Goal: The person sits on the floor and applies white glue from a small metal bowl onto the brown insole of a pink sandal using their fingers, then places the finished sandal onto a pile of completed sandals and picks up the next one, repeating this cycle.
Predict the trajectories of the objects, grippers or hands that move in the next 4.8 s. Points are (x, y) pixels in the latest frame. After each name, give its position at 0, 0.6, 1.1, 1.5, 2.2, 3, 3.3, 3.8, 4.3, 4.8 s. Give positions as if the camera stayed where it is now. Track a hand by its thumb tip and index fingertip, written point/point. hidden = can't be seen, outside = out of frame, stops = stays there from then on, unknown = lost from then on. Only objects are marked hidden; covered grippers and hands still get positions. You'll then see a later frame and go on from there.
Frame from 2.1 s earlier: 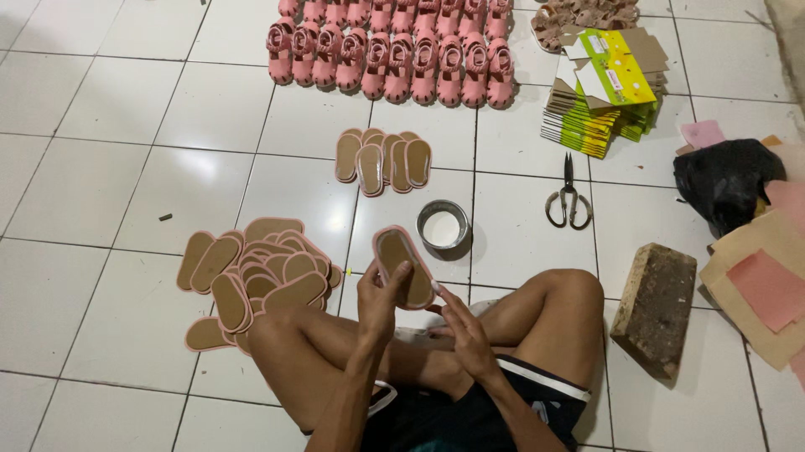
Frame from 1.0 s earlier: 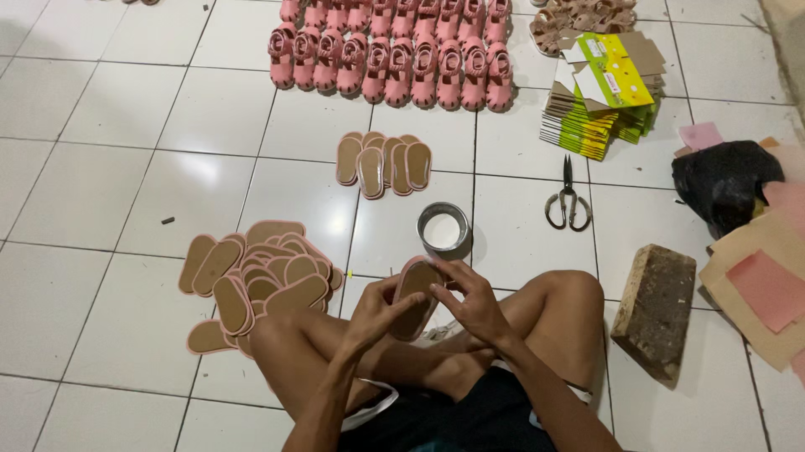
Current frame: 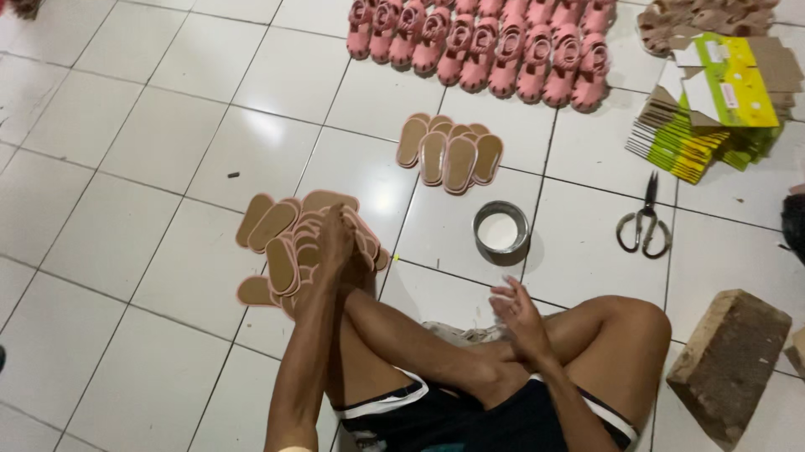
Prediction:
brown insole with pink rim: (356, 246) (345, 248) (434, 252) (468, 288) (471, 272) (459, 266) (461, 278) (476, 290) (426, 299) (429, 297)
left hand: (351, 205)/(351, 197) (368, 242)/(359, 232) (437, 261)/(436, 253) (465, 289)/(465, 289) (466, 270)/(467, 272) (457, 267)/(460, 257) (460, 278)/(457, 268) (465, 284)/(454, 243) (440, 292)/(437, 276) (437, 292)/(441, 274)
right hand: (491, 296)/(503, 271) (476, 243)/(496, 232) (494, 255)/(508, 252) (555, 289)/(498, 256) (519, 335)/(487, 285) (494, 297)/(525, 256) (489, 286)/(527, 244) (498, 290)/(535, 243) (473, 245)/(493, 223) (496, 252)/(502, 250)

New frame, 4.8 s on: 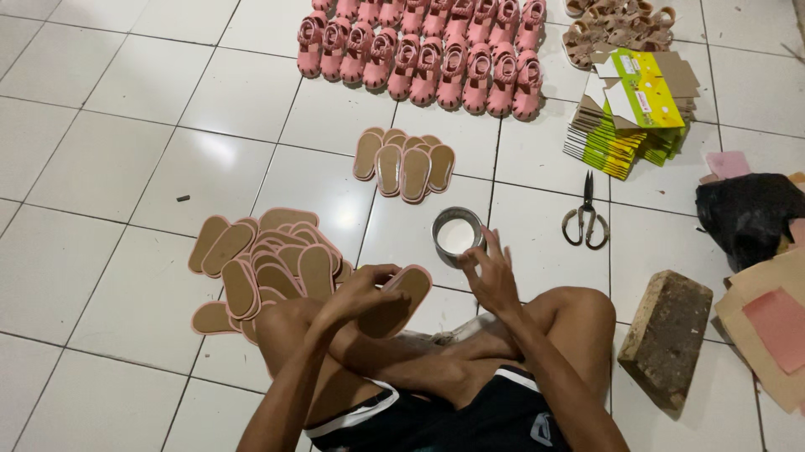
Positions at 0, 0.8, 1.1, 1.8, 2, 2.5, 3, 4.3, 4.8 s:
brown insole with pink rim: (395, 303) (411, 323) (410, 318) (394, 303) (384, 306) (410, 293) (425, 299) (413, 271) (405, 272)
left hand: (403, 297)/(406, 280) (421, 313)/(430, 288) (423, 307)/(424, 281) (394, 295)/(391, 281) (380, 302)/(379, 289) (407, 293)/(411, 280) (425, 298)/(433, 283) (411, 268)/(409, 251) (403, 269)/(399, 261)
right hand: (456, 255)/(463, 252) (440, 335)/(425, 287) (447, 325)/(435, 276) (438, 252)/(457, 227) (433, 245)/(453, 227) (463, 259)/(467, 255) (494, 285)/(447, 263) (469, 338)/(442, 294) (461, 305)/(453, 264)

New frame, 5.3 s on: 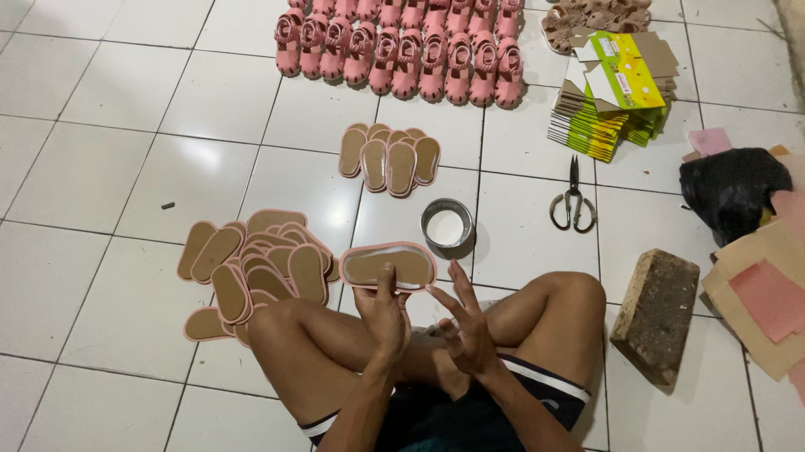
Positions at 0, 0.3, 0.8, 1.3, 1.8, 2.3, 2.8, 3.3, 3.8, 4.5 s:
brown insole with pink rim: (389, 266) (408, 276) (405, 307) (407, 302) (403, 286) (375, 284) (382, 278) (411, 276) (400, 254) (416, 298)
left hand: (385, 267)/(382, 260) (397, 281)/(388, 274) (415, 296)/(421, 281) (411, 288)/(415, 278) (403, 273)/(408, 273) (372, 283)/(370, 274) (382, 280)/(379, 268) (410, 276)/(410, 261) (394, 258)/(388, 247) (422, 299)/(422, 279)
right hand: (442, 322)/(428, 285) (435, 275)/(462, 227) (450, 292)/(431, 267) (450, 294)/(438, 267) (446, 318)/(430, 293) (430, 246)/(452, 220) (440, 252)/(457, 244) (469, 263)/(436, 242) (466, 300)/(442, 277) (441, 287)/(439, 251)

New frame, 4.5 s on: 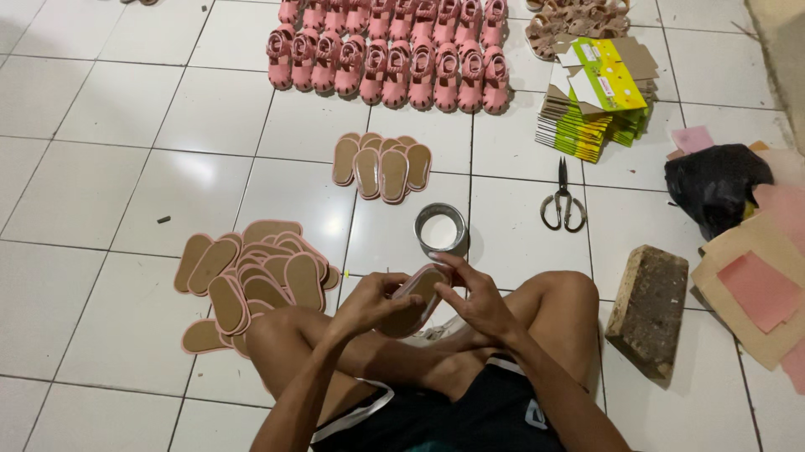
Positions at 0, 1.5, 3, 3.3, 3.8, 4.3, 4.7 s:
brown insole with pink rim: (413, 301) (385, 283) (417, 281) (408, 300) (406, 294) (357, 171) (357, 171)
left hand: (419, 303)/(418, 283) (385, 288)/(381, 275) (392, 282)/(362, 259) (419, 298)/(417, 282) (412, 282)/(409, 270) (328, 172)/(315, 182) (302, 247)/(295, 266)
right hand: (437, 290)/(433, 254) (432, 258)/(450, 251) (442, 276)/(457, 234) (433, 285)/(421, 264) (431, 304)/(432, 275) (456, 317)/(453, 300) (448, 309)/(444, 295)

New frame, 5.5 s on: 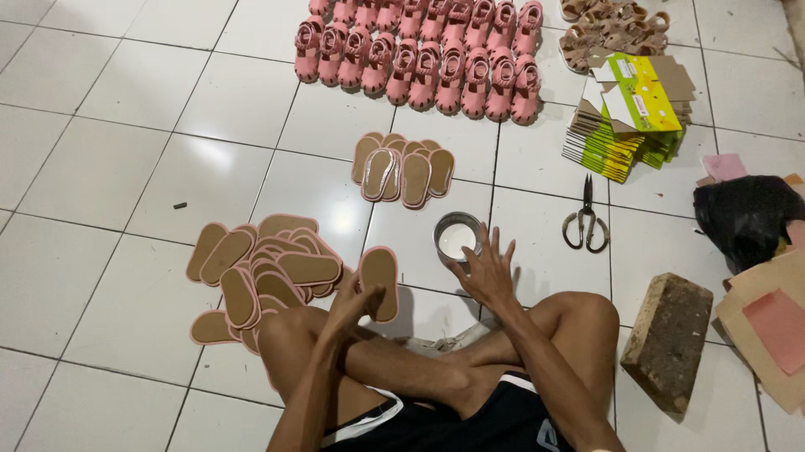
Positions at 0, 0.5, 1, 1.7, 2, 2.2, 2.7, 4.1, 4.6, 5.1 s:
brown insole with pink rim: (379, 284) (422, 296) (427, 296) (427, 289) (415, 276) (403, 274) (371, 281) (407, 277) (428, 309) (426, 309)
left hand: (381, 285)/(382, 276) (418, 295)/(424, 291) (420, 292)/(427, 279) (422, 284)/(427, 276) (411, 274)/(414, 265) (399, 276)/(394, 267) (366, 284)/(365, 280) (396, 283)/(395, 270) (429, 310)/(429, 280) (429, 311)/(427, 283)
right hand: (444, 261)/(461, 249) (492, 293)/(450, 263) (476, 323)/(442, 282) (461, 334)/(442, 289) (452, 347)/(440, 300) (448, 335)/(437, 296) (436, 252)/(454, 239) (452, 304)/(460, 264) (442, 302)/(445, 263) (449, 306)/(443, 265)

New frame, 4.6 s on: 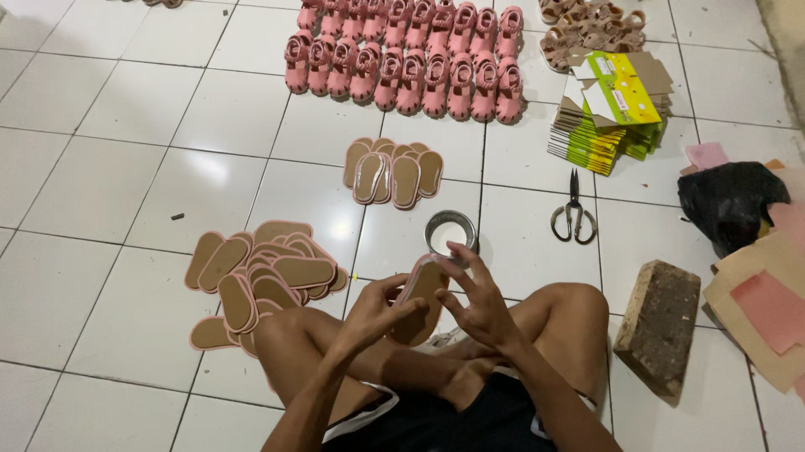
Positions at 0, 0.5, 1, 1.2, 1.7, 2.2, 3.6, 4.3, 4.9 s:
brown insole with pink rim: (419, 301) (417, 301) (399, 290) (389, 294) (392, 291) (415, 294) (400, 272) (385, 269) (411, 314)
left hand: (422, 305)/(422, 277) (422, 306)/(420, 280) (398, 288)/(398, 274) (384, 293)/(389, 288) (390, 295)/(391, 279) (411, 295)/(419, 277) (400, 272)/(394, 265) (386, 267)/(371, 254) (412, 315)/(408, 296)
right hand: (435, 297)/(435, 259) (441, 300)/(434, 261) (448, 284)/(450, 257) (434, 248)/(453, 235) (449, 263)/(466, 262) (476, 289)/(456, 239) (443, 321)/(432, 280) (431, 338)/(422, 292) (425, 281)/(439, 239)

